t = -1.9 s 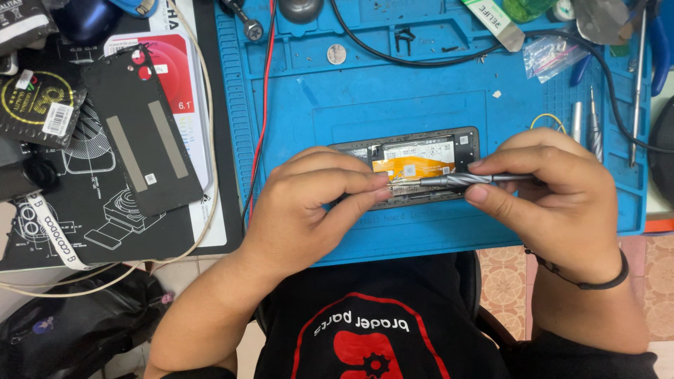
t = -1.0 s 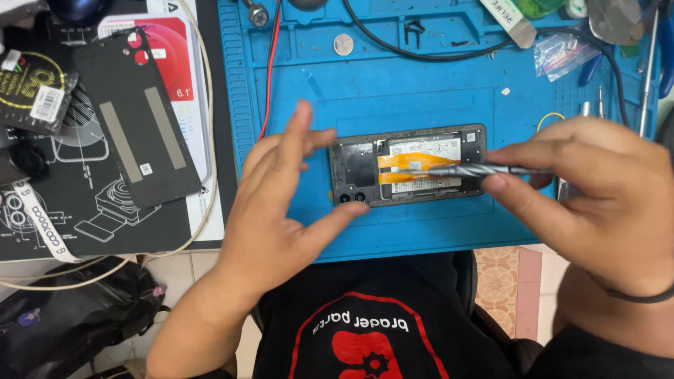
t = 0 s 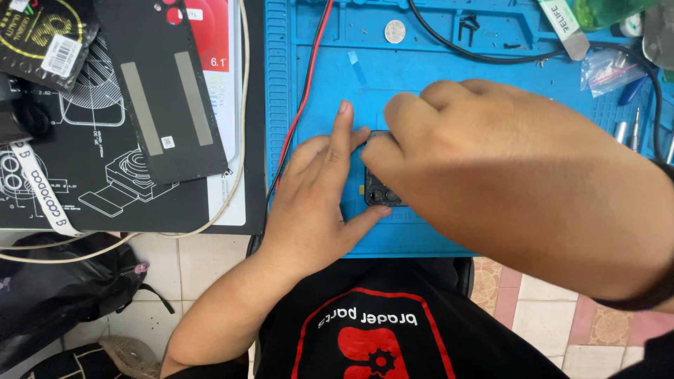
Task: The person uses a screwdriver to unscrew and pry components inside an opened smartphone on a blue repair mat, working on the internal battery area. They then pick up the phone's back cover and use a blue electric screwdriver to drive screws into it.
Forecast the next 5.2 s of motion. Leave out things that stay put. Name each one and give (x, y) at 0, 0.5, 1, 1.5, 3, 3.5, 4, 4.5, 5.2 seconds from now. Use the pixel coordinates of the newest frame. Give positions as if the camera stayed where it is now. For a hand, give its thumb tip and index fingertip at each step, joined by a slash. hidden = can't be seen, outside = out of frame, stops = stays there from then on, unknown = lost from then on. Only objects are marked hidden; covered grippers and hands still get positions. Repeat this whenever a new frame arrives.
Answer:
silver precision screwdriver: hidden hidden hidden hidden (487, 206) (477, 211) (466, 214) (460, 215) (464, 102)
left hand: (386, 214)/(340, 102) (384, 214)/(339, 105) (383, 214)/(339, 104) (385, 214)/(337, 106) (409, 229)/(409, 215) (395, 222)/(405, 208) (385, 219)/(396, 205) (392, 218)/(397, 202) (396, 205)/(394, 191)
right hand: (441, 180)/(428, 154) (427, 178)/(429, 154) (418, 171)/(417, 150) (414, 177)/(412, 147) (495, 208)/(500, 204) (494, 212)/(494, 209) (475, 223)/(482, 206) (467, 221)/(475, 206) (481, 111)/(485, 98)

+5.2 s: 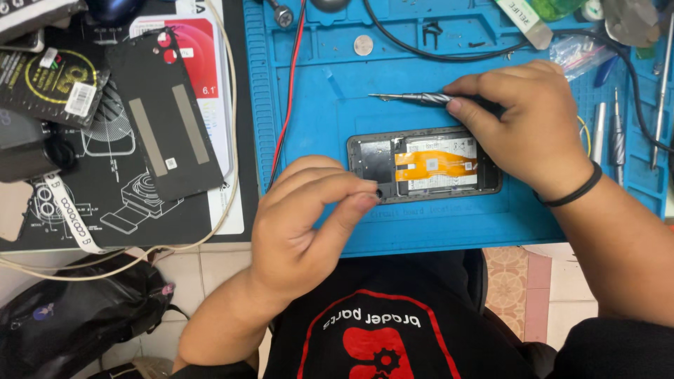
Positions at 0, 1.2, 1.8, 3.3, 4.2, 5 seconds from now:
silver precision screwdriver: (434, 99) (442, 99) (442, 99) (442, 99) (467, 149) (413, 164)
left hand: (369, 199)/(364, 186) (419, 217)/(423, 202) (407, 200)/(415, 193) (318, 198)/(289, 185) (372, 243)/(361, 203) (396, 239)/(391, 182)
right hand: (455, 106)/(457, 94) (426, 230)/(444, 212) (436, 219)/(450, 210) (448, 188)/(456, 169) (488, 162)/(480, 136) (456, 194)/(450, 177)

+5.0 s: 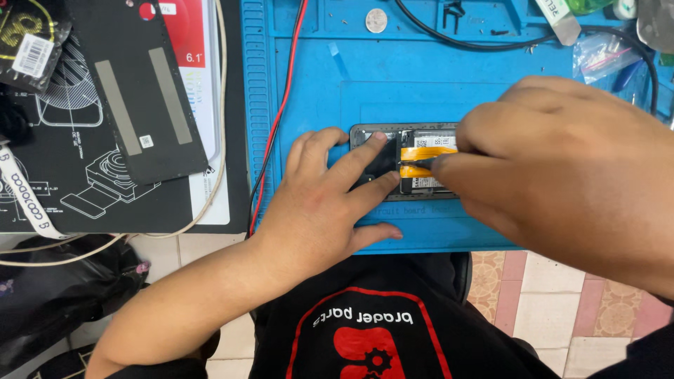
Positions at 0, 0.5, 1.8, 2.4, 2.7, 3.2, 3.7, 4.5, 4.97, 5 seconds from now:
silver precision screwdriver: (425, 163) hidden hidden hidden hidden (546, 180) (536, 202) (474, 243) (468, 249) (471, 250)
left hand: (395, 238)/(394, 178) (392, 247)/(400, 176) (368, 173)/(378, 123) (367, 169)/(367, 136) (372, 179)/(373, 136) (379, 180)/(371, 127) (370, 162)/(368, 114) (401, 252)/(411, 228) (381, 255)/(372, 241) (382, 257)/(373, 244)
right hand: (465, 197)/(460, 178) (480, 171)/(456, 138) (445, 194)/(441, 166) (416, 212)/(414, 186) (417, 227)/(409, 200) (515, 196)/(540, 167) (517, 233)/(539, 201) (459, 259)/(472, 245) (463, 263)/(472, 242) (464, 266)/(473, 243)

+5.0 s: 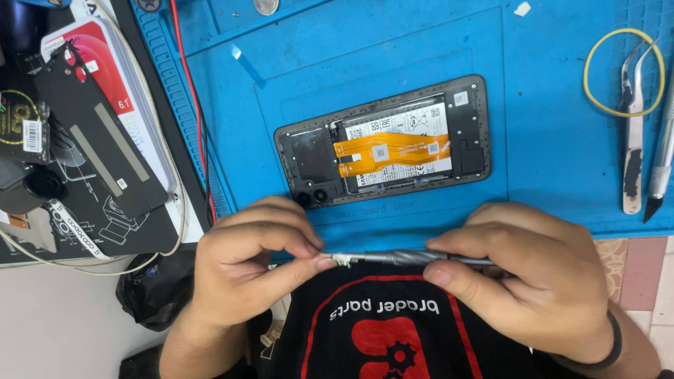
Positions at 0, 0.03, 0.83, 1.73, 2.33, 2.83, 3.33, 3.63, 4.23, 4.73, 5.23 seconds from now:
silver precision screwdriver: (416, 258) (419, 260) (418, 250) (427, 249) (382, 197) hidden hidden hidden hidden hidden (410, 181)
left hand: (326, 265)/(309, 254) (326, 268)/(309, 257) (325, 267)/(314, 259) (328, 281)/(320, 268) (327, 210)/(234, 125) (324, 211)/(244, 127) (327, 210)/(247, 126) (329, 209)/(253, 125) (328, 210)/(253, 128) (331, 207)/(264, 128) (291, 229)/(265, 207)
right hand: (426, 270)/(442, 242) (426, 274)/(441, 244) (433, 257)/(450, 229) (446, 261)/(456, 232) (428, 230)/(390, 198) (395, 235)/(364, 193) (380, 223)/(389, 193) (409, 226)/(388, 204) (417, 218)/(393, 203) (425, 229)/(399, 217) (430, 206)/(444, 158)

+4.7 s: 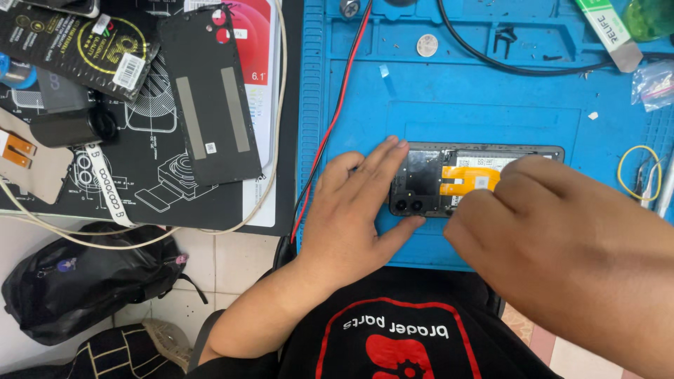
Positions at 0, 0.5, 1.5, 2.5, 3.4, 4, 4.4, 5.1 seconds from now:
silver precision screwdriver: hidden (535, 211) (526, 228) (493, 250) (439, 169) hidden hidden hidden
left hand: (416, 223)/(401, 142) (442, 228)/(450, 202) (443, 226)/(443, 213) (415, 256)/(417, 240) (408, 226)/(355, 109) (406, 227)/(359, 116) (406, 224)/(362, 116) (407, 228)/(366, 116)
right hand: (510, 254)/(496, 239) (544, 233)/(579, 199) (524, 246)/(568, 229) (498, 264)/(523, 246) (479, 196)/(467, 174) (457, 178)/(436, 154) (429, 170)/(435, 148) (450, 175)/(449, 154)

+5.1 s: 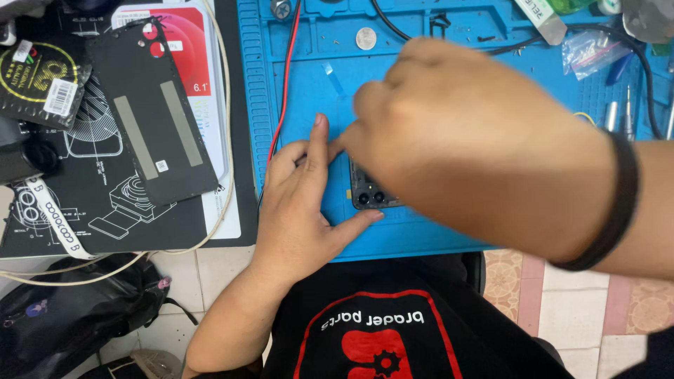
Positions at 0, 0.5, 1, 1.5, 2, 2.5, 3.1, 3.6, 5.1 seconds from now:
silver precision screwdriver: hidden (451, 189) (498, 183) (502, 188) (498, 190) (403, 170) hidden hidden hidden
left hand: (375, 218)/(317, 114) (383, 224)/(375, 210) (404, 210)/(401, 195) (411, 216)/(405, 201) (414, 222)/(409, 205) (380, 216)/(307, 117) (384, 211)/(314, 119) (381, 210)/(316, 119) (362, 220)/(349, 196)
right hand: (404, 161)/(399, 142) (460, 198)/(471, 182) (523, 188)/(527, 173) (523, 196)/(531, 176) (508, 195)/(524, 177) (435, 184)/(448, 163) (415, 198)/(398, 184) (402, 181)/(410, 170) (388, 168)/(409, 163)

